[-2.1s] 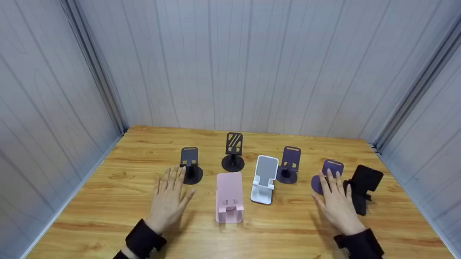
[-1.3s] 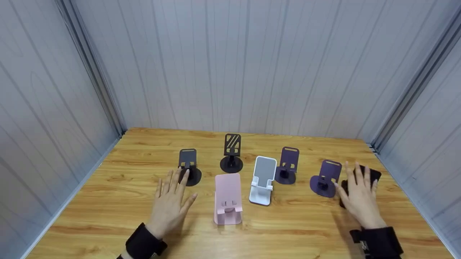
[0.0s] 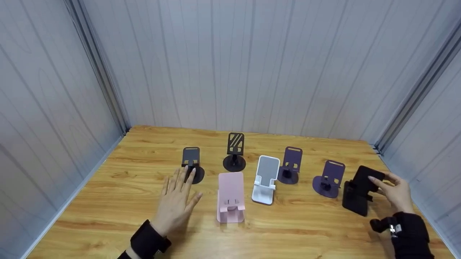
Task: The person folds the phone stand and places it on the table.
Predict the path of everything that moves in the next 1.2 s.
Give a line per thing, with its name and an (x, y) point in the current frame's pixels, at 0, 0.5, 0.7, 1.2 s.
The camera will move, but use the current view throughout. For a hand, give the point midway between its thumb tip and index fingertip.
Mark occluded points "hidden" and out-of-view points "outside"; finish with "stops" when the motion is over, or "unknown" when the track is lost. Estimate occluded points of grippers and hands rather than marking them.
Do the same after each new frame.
left hand: (195, 180) (194, 176) (195, 173) (209, 162)

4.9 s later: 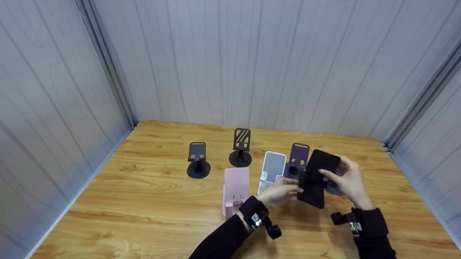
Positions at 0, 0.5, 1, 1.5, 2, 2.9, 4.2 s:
solid black phone stand: (317, 178) (315, 178) (313, 178) (310, 177) stops
left hand: (302, 187) (301, 185) (301, 179) (301, 177) (301, 174) (299, 168) (300, 174)
right hand: (320, 163) (322, 162) (323, 166) (315, 170) (323, 160) (316, 169) (315, 173)

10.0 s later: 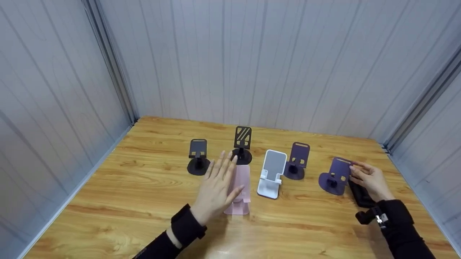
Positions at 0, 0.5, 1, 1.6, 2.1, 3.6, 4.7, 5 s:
purple round-base phone stand: (336, 176) (335, 176) (325, 176) (311, 179) stops
left hand: (237, 170) (263, 185) (286, 187) (289, 173) (288, 177) (291, 181) (292, 176) (292, 175)
right hand: (348, 162) (344, 164) (335, 164) (322, 165) (319, 167) (319, 171) (318, 174) (317, 177)

